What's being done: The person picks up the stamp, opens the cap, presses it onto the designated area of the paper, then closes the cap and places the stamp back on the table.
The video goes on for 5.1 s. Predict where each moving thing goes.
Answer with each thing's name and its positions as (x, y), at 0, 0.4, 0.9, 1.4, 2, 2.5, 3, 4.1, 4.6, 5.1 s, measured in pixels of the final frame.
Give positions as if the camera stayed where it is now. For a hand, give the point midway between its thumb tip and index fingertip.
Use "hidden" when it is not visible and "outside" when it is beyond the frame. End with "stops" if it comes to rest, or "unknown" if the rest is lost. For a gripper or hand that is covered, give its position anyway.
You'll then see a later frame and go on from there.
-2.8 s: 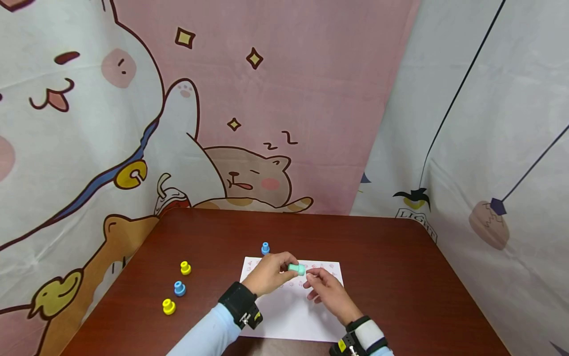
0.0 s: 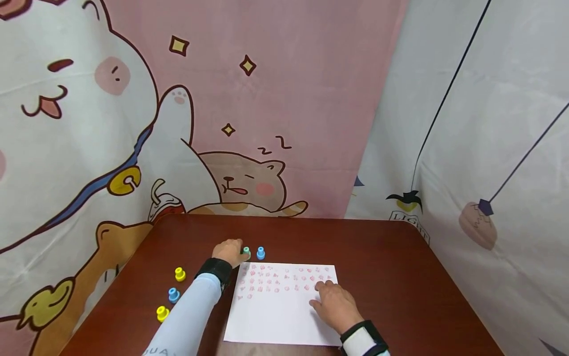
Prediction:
yellow stamp: (180, 274) (180, 274) (180, 274) (180, 274) hidden hidden hidden (248, 265) (267, 273) (279, 275)
left hand: (247, 252) (241, 249) (218, 242) (190, 260) (184, 274) unknown

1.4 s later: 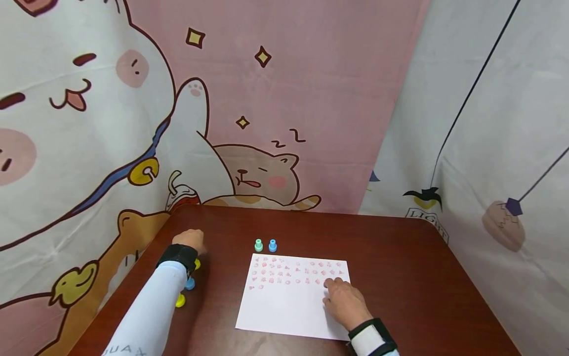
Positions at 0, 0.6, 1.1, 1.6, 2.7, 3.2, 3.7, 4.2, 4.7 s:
yellow stamp: (197, 264) hidden hidden hidden (260, 258) (278, 266) (291, 269) (303, 275) (305, 277)
left hand: (204, 250) (198, 264) unknown
right hand: (329, 297) (329, 299) (329, 300) (328, 301) (326, 299) (324, 296) (319, 289) (313, 274) (310, 277)

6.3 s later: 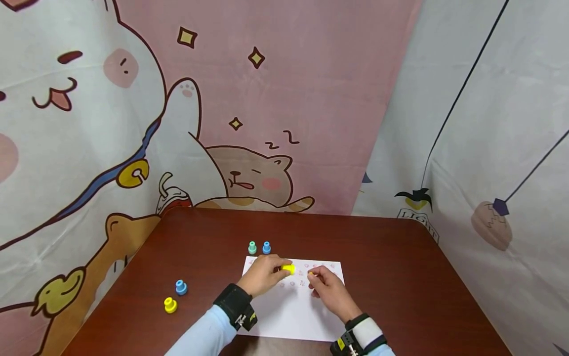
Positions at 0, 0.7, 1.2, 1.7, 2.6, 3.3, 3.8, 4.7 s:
yellow stamp: (290, 268) (273, 268) (266, 280) (266, 286) (268, 290) hidden hidden hidden
left hand: (294, 270) (278, 273) (268, 283) (267, 289) stops

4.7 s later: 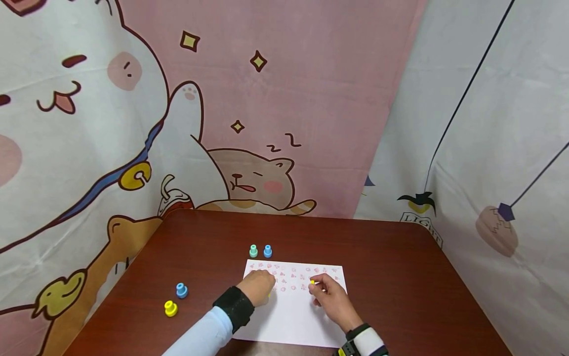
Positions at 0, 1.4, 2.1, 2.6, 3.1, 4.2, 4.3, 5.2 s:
yellow stamp: hidden (282, 278) (294, 277) (297, 279) (300, 282) (292, 268) (292, 266) (283, 246)
left hand: (270, 293) (287, 282) (300, 280) (304, 283) (307, 286) (297, 271) (295, 268) (287, 250)
right hand: (312, 285) (314, 283) (309, 282) (306, 282) (306, 284) (317, 282) (318, 283) (323, 301)

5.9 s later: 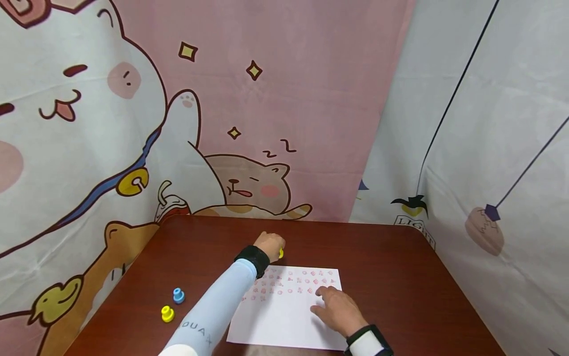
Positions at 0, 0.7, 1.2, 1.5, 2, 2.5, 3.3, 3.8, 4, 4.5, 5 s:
blue stamp: (179, 296) (179, 296) (179, 296) (179, 296) (179, 296) (179, 296) (179, 296) (180, 297) (180, 298) (181, 300) (194, 290)
left hand: (283, 255) (285, 258) (288, 257) (288, 254) (284, 257) (271, 262) (232, 268) (201, 276) (191, 281) (184, 294) (184, 287)

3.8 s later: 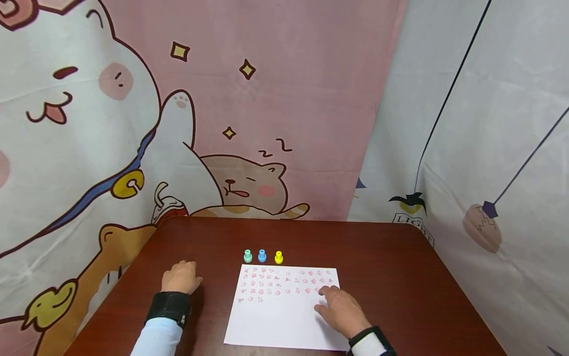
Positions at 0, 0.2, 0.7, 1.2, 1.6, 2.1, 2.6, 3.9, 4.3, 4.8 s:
blue stamp: (176, 299) (176, 300) (177, 302) (190, 292) (201, 285) (214, 276) (230, 272) (275, 273) (287, 275) (300, 284)
left hand: (197, 277) (188, 283) (181, 296) (181, 289) (195, 282) (214, 278) (232, 273) (281, 278) (293, 279) (305, 289)
right hand: (321, 304) (322, 304) (321, 305) (320, 306) (320, 307) (320, 308) (319, 308) (314, 303) (311, 292) (309, 284)

